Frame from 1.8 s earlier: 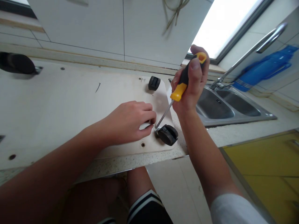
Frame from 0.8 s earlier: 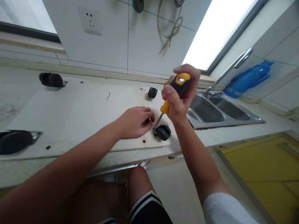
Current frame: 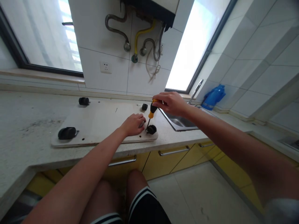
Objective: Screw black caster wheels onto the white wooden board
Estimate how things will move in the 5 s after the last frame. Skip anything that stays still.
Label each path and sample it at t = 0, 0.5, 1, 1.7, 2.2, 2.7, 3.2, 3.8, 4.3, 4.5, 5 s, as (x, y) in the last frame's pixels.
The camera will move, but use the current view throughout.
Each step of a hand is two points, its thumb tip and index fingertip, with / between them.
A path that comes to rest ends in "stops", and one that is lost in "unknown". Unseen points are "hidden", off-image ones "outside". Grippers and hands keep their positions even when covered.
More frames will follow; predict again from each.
yellow and black screwdriver: (151, 114) (149, 115) (149, 115) (151, 115) (153, 111) (153, 122) (152, 120) (153, 121) (153, 116) (152, 109) (152, 119)
left hand: (143, 126)/(144, 124) (143, 126)/(143, 123) (142, 126)/(143, 123) (142, 122)/(143, 120) (162, 112)/(152, 108) (163, 110)/(159, 110) (167, 110)/(161, 110) (168, 110)/(161, 111) (165, 109)/(160, 109) (163, 106)/(158, 108) (165, 108)/(156, 110)
right hand: (152, 103)/(153, 103) (140, 104)/(152, 101) (139, 100)/(148, 97) (144, 99)/(153, 100) (145, 98)/(153, 99) (146, 102)/(154, 101) (148, 98)/(153, 98) unknown

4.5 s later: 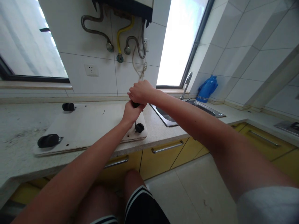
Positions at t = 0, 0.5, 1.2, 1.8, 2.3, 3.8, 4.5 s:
yellow and black screwdriver: (136, 107) (137, 118) (134, 109) (136, 119) stops
left hand: (146, 103)/(142, 105) (148, 105)/(140, 108) (145, 106)/(140, 107) (146, 105)/(139, 111) stops
right hand: (128, 94)/(132, 93) (128, 102)/(135, 96) (126, 95)/(130, 95) (126, 102)/(133, 96) (126, 98)/(131, 96) stops

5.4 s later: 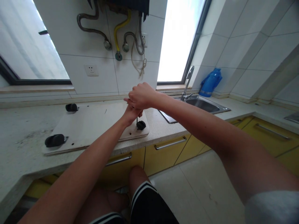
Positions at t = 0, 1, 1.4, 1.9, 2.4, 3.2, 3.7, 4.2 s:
yellow and black screwdriver: (137, 119) (138, 118) (138, 118) (137, 112) (138, 111) (136, 112) (137, 112) (134, 115)
left hand: (146, 107)/(138, 112) (148, 106)/(138, 110) (146, 108)/(139, 111) (146, 114)/(138, 106) (143, 129)/(141, 121) (143, 129)/(140, 122) (144, 129)/(140, 123) (143, 129)/(141, 121)
right hand: (124, 100)/(131, 99) (125, 98)/(132, 100) (125, 97)/(132, 100) (128, 96)/(133, 98) (126, 99)/(133, 95) (131, 110)/(133, 101) (134, 112)/(135, 103) (125, 110)/(129, 103)

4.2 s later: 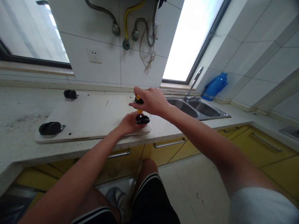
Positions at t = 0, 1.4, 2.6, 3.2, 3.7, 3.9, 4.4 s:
yellow and black screwdriver: (140, 110) (155, 113) (152, 112) (152, 112) (150, 114) (153, 115) (146, 117)
left hand: (145, 125)/(143, 117) (143, 114)/(141, 116) stops
right hand: (130, 104)/(136, 97) (156, 99)/(160, 104) (156, 104)/(152, 97) (153, 105)/(155, 100) (149, 106)/(152, 104) (151, 103)/(162, 107) (142, 106)/(153, 109)

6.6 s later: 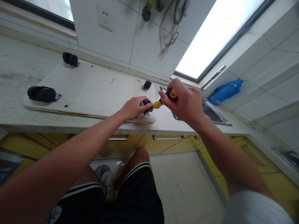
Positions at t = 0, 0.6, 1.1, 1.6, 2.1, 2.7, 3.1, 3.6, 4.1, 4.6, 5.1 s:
yellow and black screwdriver: (158, 105) (157, 102) (158, 104) (159, 103) (158, 105) (178, 94) (166, 96) (164, 95) (169, 96) (170, 96) (166, 93)
left hand: (153, 104)/(151, 105) (153, 104)/(151, 105) (153, 105)/(150, 105) (153, 105)/(150, 104) (151, 106)/(147, 106) (153, 105)/(151, 105) (152, 105)/(148, 106) (150, 104)/(147, 105) (150, 104)/(148, 105) (150, 104)/(147, 105) (149, 104)/(144, 106)
right hand: (161, 93)/(167, 93) (157, 94)/(162, 89) (156, 100)/(162, 92) (158, 97)/(163, 90) (156, 95)/(160, 92) (187, 66)/(186, 79) (176, 76)/(169, 86) (181, 79)/(171, 87) (186, 81)/(176, 90) (186, 82)/(177, 90) (166, 70)/(177, 81)

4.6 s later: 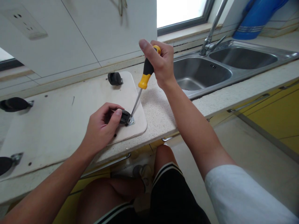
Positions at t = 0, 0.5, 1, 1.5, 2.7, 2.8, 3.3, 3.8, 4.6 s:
yellow and black screwdriver: (144, 80) (123, 83) (115, 92) (116, 91) (113, 90) (114, 89) (106, 91) (134, 84) (155, 79)
left hand: (121, 109)/(123, 111) (120, 110)/(119, 114) (120, 111)/(119, 115) (121, 112)/(119, 115) (122, 113)/(116, 120) (122, 113)/(116, 120) (123, 113)/(116, 120) (123, 113)/(115, 121) (131, 120)/(124, 114)
right hand: (146, 32)/(154, 61) (81, 36)/(121, 45) (59, 48)/(102, 58) (91, 79)/(104, 60) (86, 80)/(112, 61) (97, 88)/(112, 65) (95, 90)/(97, 68) unknown

